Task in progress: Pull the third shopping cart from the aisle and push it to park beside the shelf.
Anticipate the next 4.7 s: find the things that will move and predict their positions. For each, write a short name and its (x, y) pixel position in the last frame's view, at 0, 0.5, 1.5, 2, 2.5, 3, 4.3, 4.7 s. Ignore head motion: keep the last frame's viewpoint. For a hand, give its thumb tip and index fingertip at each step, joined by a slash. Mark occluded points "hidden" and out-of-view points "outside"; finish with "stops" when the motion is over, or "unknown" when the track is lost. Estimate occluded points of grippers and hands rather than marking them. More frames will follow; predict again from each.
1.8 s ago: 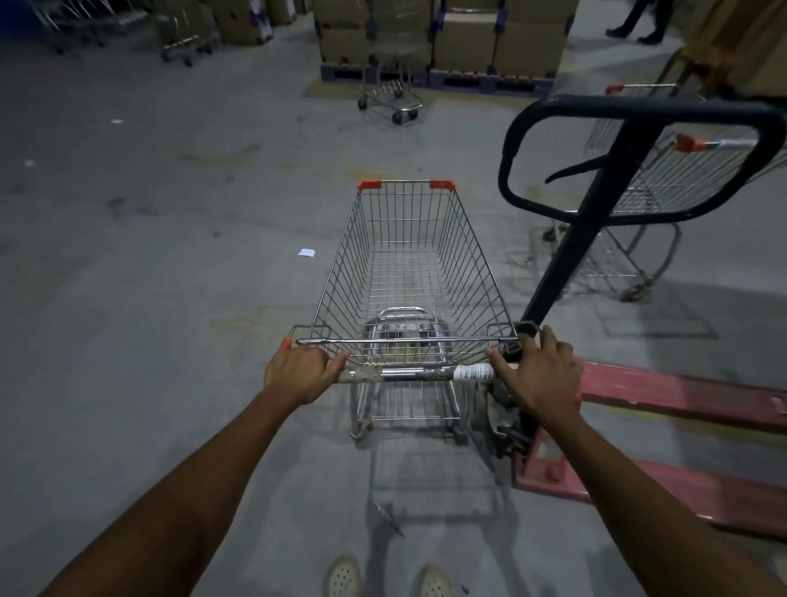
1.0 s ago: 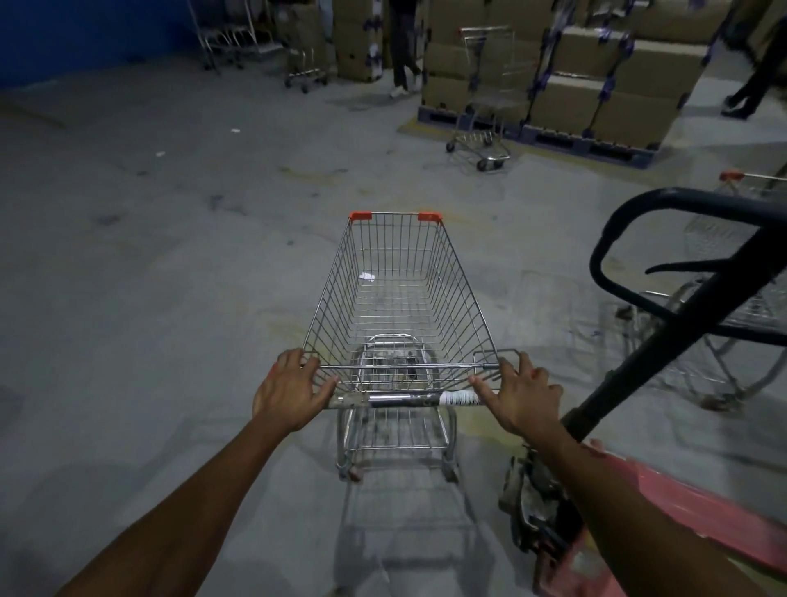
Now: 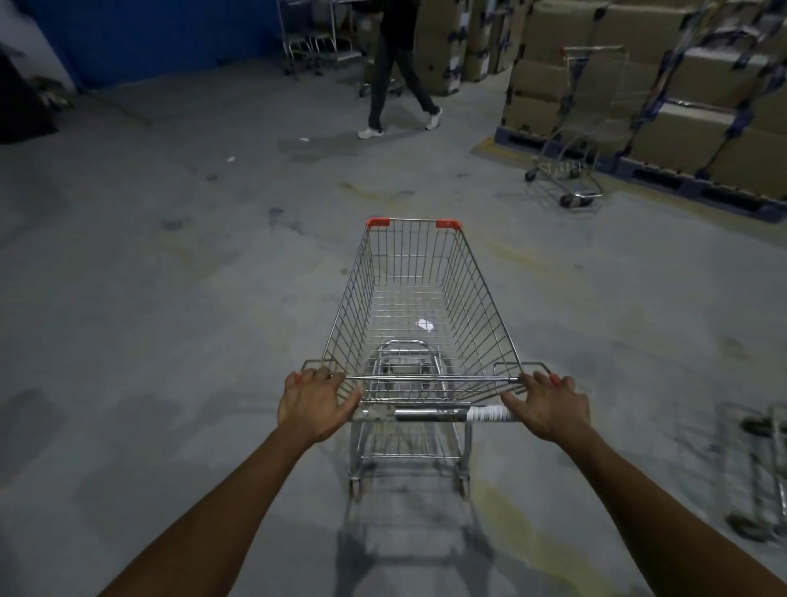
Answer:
wire shopping cart with two orange front corners: (412, 332) (412, 243) (382, 138) (364, 111) (344, 90) (317, 76) (283, 47) (275, 39)
left hand: (358, 386)/(340, 376) (371, 277)/(354, 279) (358, 155)/(346, 167) (347, 125)/(336, 137) (333, 101)/(323, 114) (305, 85)/(301, 100) (276, 52)/(267, 60) (268, 44)/(261, 52)
right hand: (504, 390)/(521, 377) (478, 276)/(493, 275) (427, 155)/(436, 156) (403, 122)/(411, 126) (380, 97)/(385, 103) (348, 80)/(354, 86) (303, 53)/(307, 58) (296, 46)/(301, 50)

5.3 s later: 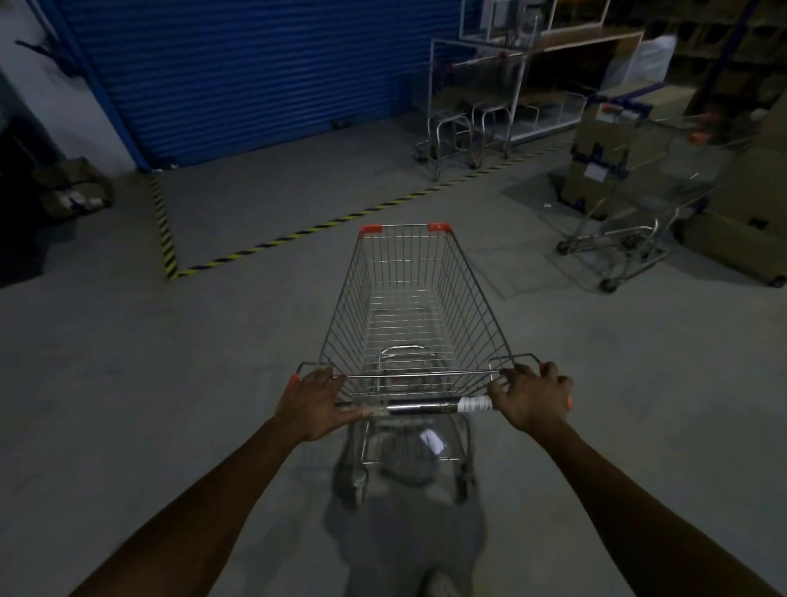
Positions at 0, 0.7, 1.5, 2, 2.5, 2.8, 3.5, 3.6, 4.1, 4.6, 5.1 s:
wire shopping cart with two orange front corners: (408, 332) (413, 229) (424, 163) (432, 141) (430, 122) (424, 116) (412, 102) (410, 102) (402, 96) stops
left hand: (368, 409)/(344, 370) (392, 229)/(376, 226) (419, 142)/(404, 149) (428, 119)/(414, 125) (434, 96)/(420, 105) (431, 97)/(419, 100) (428, 75)/(413, 86) (426, 76)/(411, 85) (417, 71)/(403, 79) stops
right hand: (492, 382)/(508, 382) (467, 226)/(477, 231) (466, 147)/(473, 152) (469, 122)/(475, 128) (468, 102)/(471, 105) (462, 91)/(465, 96) (449, 73)/(451, 84) (447, 73)/(448, 83) (437, 69)/(439, 77) stops

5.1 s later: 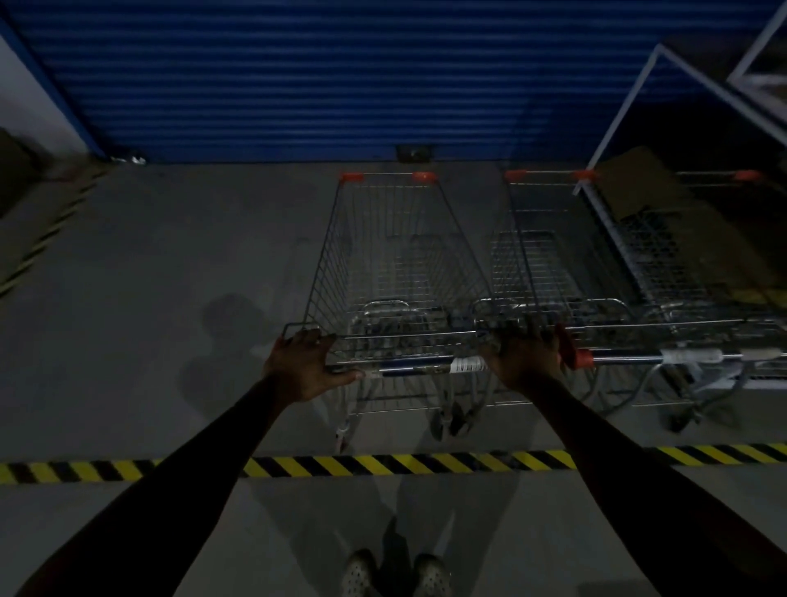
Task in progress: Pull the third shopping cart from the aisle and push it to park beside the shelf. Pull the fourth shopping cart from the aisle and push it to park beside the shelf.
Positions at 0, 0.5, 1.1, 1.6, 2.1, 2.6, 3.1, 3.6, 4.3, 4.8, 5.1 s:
left hand: (361, 371)/(335, 333) (362, 369)/(335, 330) (351, 310)/(352, 296) (335, 494)/(352, 493) unknown
right hand: (481, 343)/(494, 340) (479, 343)/(491, 334) (475, 332)/(483, 322) outside unknown

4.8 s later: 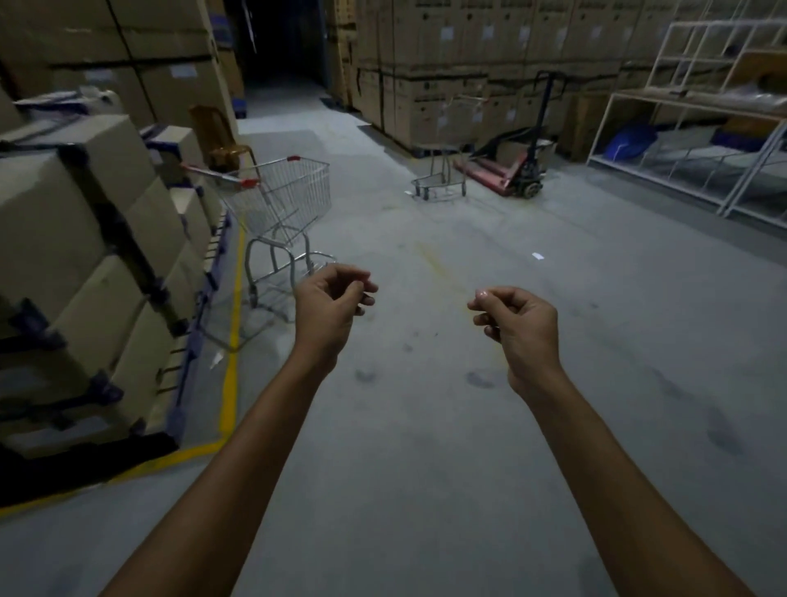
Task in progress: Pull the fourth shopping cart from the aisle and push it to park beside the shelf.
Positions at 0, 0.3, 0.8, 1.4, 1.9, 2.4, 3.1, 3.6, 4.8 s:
left hand: (356, 290)/(369, 282) (400, 208)/(417, 204) (464, 129)/(470, 131) (464, 107)/(468, 109) (483, 98)/(485, 98) (497, 85)/(498, 84) (496, 75)/(497, 74) (498, 76)/(500, 75) (488, 99)/(480, 99)
right hand: (480, 293)/(478, 297) (491, 208)/(487, 212) (519, 135)/(514, 136) (503, 109)/(499, 110) (511, 98)/(508, 98) (517, 83)/(515, 84) (515, 73)/(513, 73) (516, 71)/(515, 71) (476, 93)/(474, 93)

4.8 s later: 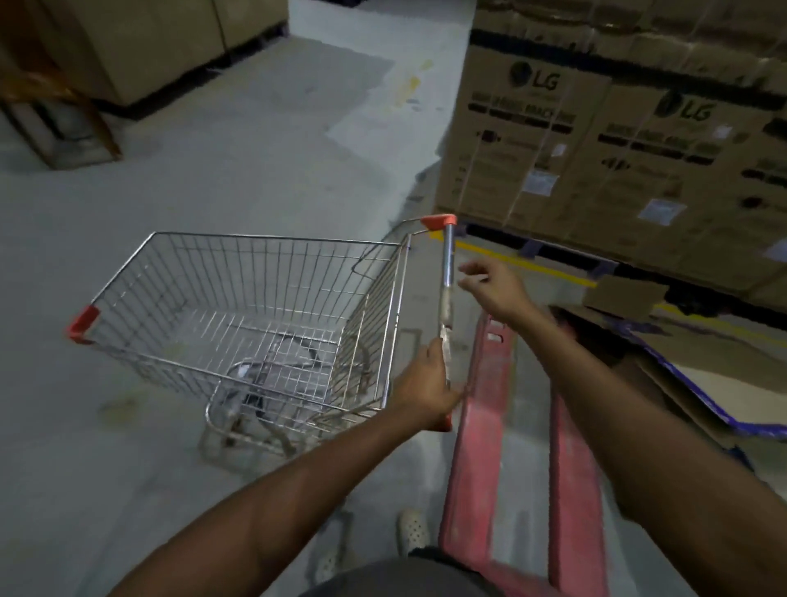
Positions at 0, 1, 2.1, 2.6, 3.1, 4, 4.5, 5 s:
wire shopping cart with one orange front corner: (277, 326) (232, 309) (111, 309) outside outside outside outside hidden
left hand: (468, 388)/(443, 346) (269, 418)/(264, 398) (99, 360)/(65, 394) (2, 360)/outside outside outside unknown
right hand: (459, 283)/(457, 275) (361, 312)/(356, 288) (183, 269)/(213, 266) (49, 254)/(93, 256) outside outside outside unknown

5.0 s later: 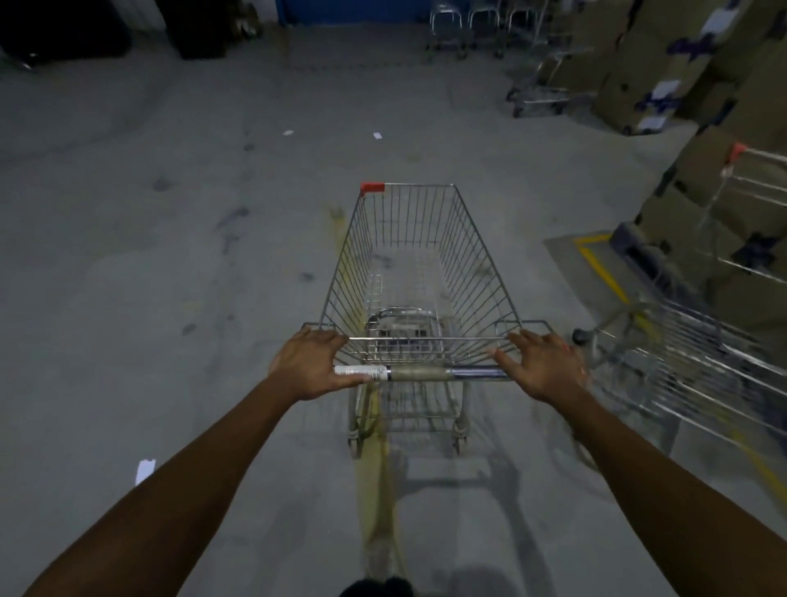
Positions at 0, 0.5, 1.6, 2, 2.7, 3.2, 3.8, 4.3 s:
wire shopping cart with one orange front corner: (407, 295) (400, 180) (398, 62) (401, 40) (401, 11) outside outside outside
left hand: (368, 375)/(345, 337) (375, 229)/(356, 216) (385, 83)/(372, 87) (389, 56)/(378, 60) (390, 22)/(381, 27) (386, 7)/(379, 13) outside outside
right hand: (493, 345)/(508, 335) (462, 208)/(475, 211) (434, 75)/(443, 85) (432, 53)/(439, 60) (425, 23)/(431, 27) (416, 5)/(423, 14) outside outside

